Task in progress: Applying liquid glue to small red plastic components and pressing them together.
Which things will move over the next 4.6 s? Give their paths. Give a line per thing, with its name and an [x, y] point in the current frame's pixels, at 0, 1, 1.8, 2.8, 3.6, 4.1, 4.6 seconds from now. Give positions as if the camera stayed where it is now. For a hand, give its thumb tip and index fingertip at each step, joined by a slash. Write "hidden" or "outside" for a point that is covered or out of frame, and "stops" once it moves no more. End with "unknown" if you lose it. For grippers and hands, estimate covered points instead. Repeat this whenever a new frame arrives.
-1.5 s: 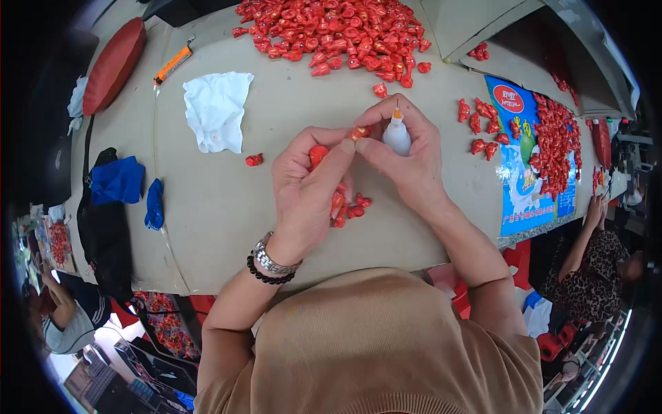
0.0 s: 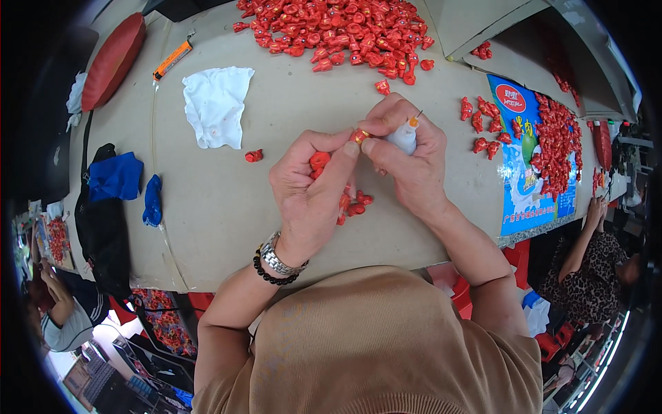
white glue bottle with orange needle tip: [402, 138] [401, 149] [405, 136] [503, 118] hidden hidden hidden
red plastic figure with gold marking: [359, 137] [357, 144] [352, 133] [452, 105] [446, 105] stops
handful of red plastic pieces: [320, 162] [323, 169] [319, 172] [325, 183] [327, 186] [331, 190] [330, 192]
left hand: [348, 149]/[351, 145] [351, 153]/[355, 151] [337, 142]/[345, 136] [321, 129]/[344, 132] [331, 134]/[347, 139] [336, 137]/[354, 143] [336, 141]/[354, 144]
right hand: [368, 144]/[370, 134] [369, 149]/[370, 141] [369, 140]/[363, 125] [477, 116]/[476, 116] unknown

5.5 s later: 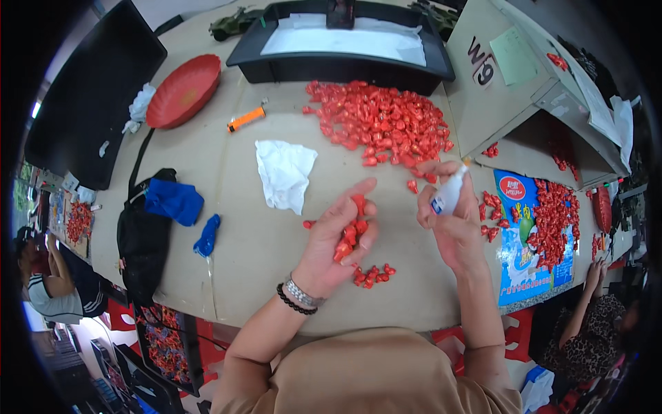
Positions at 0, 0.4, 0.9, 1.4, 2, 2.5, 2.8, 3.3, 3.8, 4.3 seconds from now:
white glue bottle with orange needle tip: [448, 194] [440, 201] [447, 220] [433, 227] [431, 230] [432, 229] [434, 231] [432, 232] [434, 231] [442, 228]
red plastic cone piece: [357, 202] [360, 205] [369, 208] [373, 214] stops
handful of red plastic pieces: [349, 238] [350, 241] [358, 248] [365, 251] stops
left hand: [347, 200]/[370, 183] [347, 199]/[371, 181] [347, 197]/[376, 211] [352, 200]/[379, 220] stops
right hand: [434, 216]/[442, 172] [434, 209]/[436, 177] [445, 229]/[455, 210] [426, 238]/[439, 217] [422, 236]/[433, 220] [425, 235]/[436, 219] [428, 237]/[437, 220] [424, 240]/[436, 222] [428, 237]/[439, 222] [438, 236]/[448, 218]

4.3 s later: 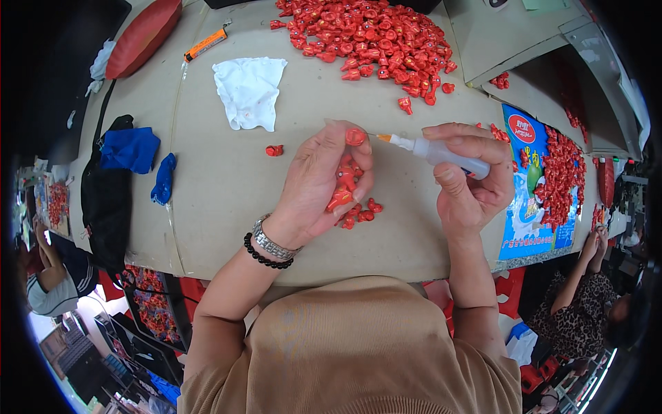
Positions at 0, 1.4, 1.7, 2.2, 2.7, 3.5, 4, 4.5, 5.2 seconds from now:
white glue bottle with orange needle tip: [446, 155] [441, 153] [446, 152] [453, 144] [445, 143] [436, 143] stops
handful of red plastic pieces: [345, 183] [344, 176] [340, 179] [333, 177] stops
left hand: [328, 115]/[360, 147] [328, 118]/[358, 137] [322, 122]/[351, 138] [326, 124]/[347, 125] [326, 125]/[350, 123] [324, 121]/[350, 129] [324, 121]/[353, 130] [329, 123]/[352, 129] [315, 115]/[346, 137]
right hand: [440, 165]/[454, 143] [432, 160]/[447, 142] [445, 163]/[460, 146] [456, 150]/[464, 134] [445, 146]/[456, 129] [433, 146]/[444, 127] [436, 146]/[446, 127] [440, 148]/[452, 128] [437, 145]/[447, 128]

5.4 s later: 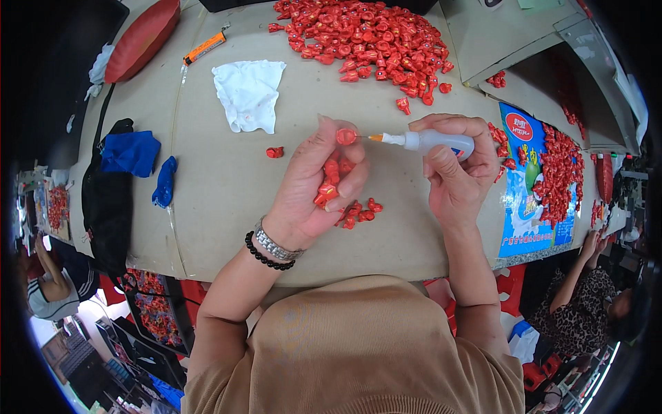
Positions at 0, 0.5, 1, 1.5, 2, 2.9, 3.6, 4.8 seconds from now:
white glue bottle with orange needle tip: [434, 143] [437, 143] [431, 145] [434, 143] [440, 140] [381, 127] [297, 149] [409, 109]
red plastic cone piece: [345, 136] [347, 137] [356, 142] [358, 142] [353, 139] [201, 77] [176, 91] [307, 104]
small red plastic cap piece: [275, 152] [275, 152] [275, 152] [275, 152] [275, 152] [275, 152] hidden [366, 108]
handful of red plastic pieces: [331, 181] [332, 181] [337, 186] [338, 186] [335, 185] [216, 125] [193, 134] [297, 151]
left hand: [314, 118]/[349, 136] [317, 118]/[348, 141] [320, 121]/[353, 148] [323, 120]/[352, 147] [319, 121]/[351, 144] [183, 87]/[203, 77] [162, 100]/[175, 89] [288, 105]/[309, 100]
right hand: [434, 145]/[444, 127] [437, 149]/[449, 129] [430, 150]/[442, 130] [432, 149]/[444, 130] [441, 143]/[450, 125] [348, 149]/[353, 123] [299, 153]/[290, 145] [370, 113]/[371, 98]

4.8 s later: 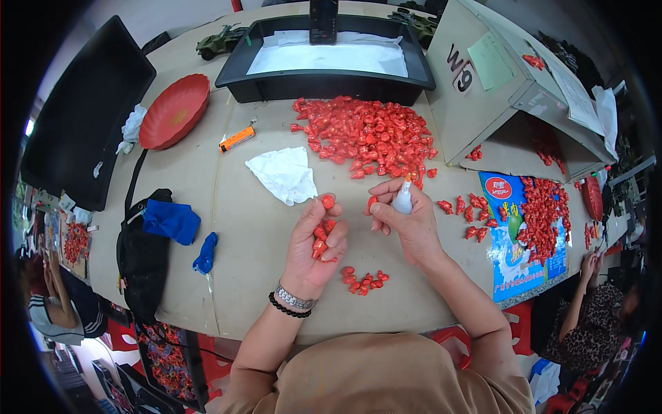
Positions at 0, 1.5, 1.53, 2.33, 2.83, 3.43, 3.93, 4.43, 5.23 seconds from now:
white glue bottle with orange needle tip: [402, 200] [407, 221] [407, 221] [397, 232] [395, 232] [394, 232] [398, 227] [475, 190] [414, 200]
red plastic cone piece: [328, 201] [360, 215] [360, 215] [362, 225] [362, 226] [363, 226] [364, 220] [443, 189] hidden
small red plastic cap piece: [371, 204] [371, 215] [371, 215] [368, 226] [368, 227] [368, 226] [370, 220] [450, 186] hidden
handful of red plastic pieces: [322, 237] [350, 257] [350, 257] [351, 260] [352, 258] [354, 259] [351, 253] [320, 225] [337, 233]
left hand: [314, 202]/[329, 198] [351, 214]/[357, 217] [351, 214]/[357, 218] [358, 226]/[357, 231] [359, 226]/[357, 234] [360, 225]/[357, 233] [361, 222]/[362, 220] [299, 194]/[326, 194] [327, 205]/[345, 201]
right hand: [375, 207]/[375, 194] [374, 222]/[378, 211] [374, 222]/[377, 212] [368, 231]/[374, 230] [366, 231]/[376, 230] [366, 230]/[376, 230] [371, 225]/[379, 223] [456, 190]/[457, 188] [398, 211]/[398, 185]

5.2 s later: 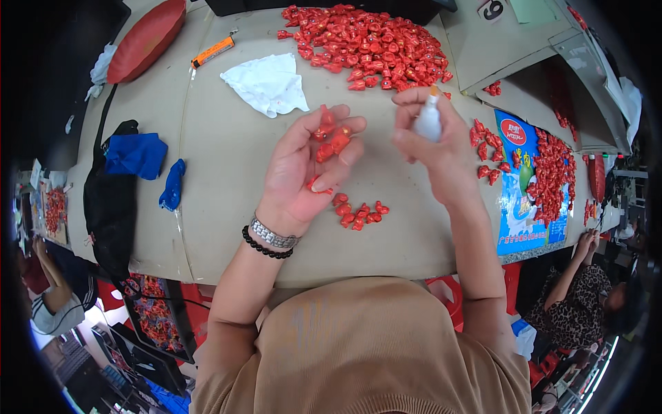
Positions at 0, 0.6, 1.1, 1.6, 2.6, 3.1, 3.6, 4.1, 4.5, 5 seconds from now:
white glue bottle with orange needle tip: [428, 120] [420, 119] [428, 133] [415, 138] [414, 137] [415, 139] [414, 138] [421, 137] [419, 137] [416, 140]
handful of red plastic pieces: [329, 151] [325, 161] [323, 161] [326, 166] [328, 168] stops
red plastic cone piece: [327, 119] [336, 126] [338, 120] [343, 122] stops
left hand: [319, 116]/[341, 112] [323, 117]/[342, 117] [323, 119]/[340, 116] [325, 124]/[345, 116] [330, 129]/[347, 120] [330, 129]/[347, 120] [330, 129]/[351, 120] [334, 123]/[348, 116] [335, 124]/[347, 114] [331, 122]/[354, 120]
right hand: [408, 131]/[410, 100] [403, 127]/[415, 98] [418, 143]/[437, 123] [405, 147]/[420, 129] [404, 146]/[417, 128] [406, 149]/[419, 131] [405, 148]/[418, 131] [414, 145]/[427, 129] [412, 145]/[424, 130] [409, 149]/[421, 131]

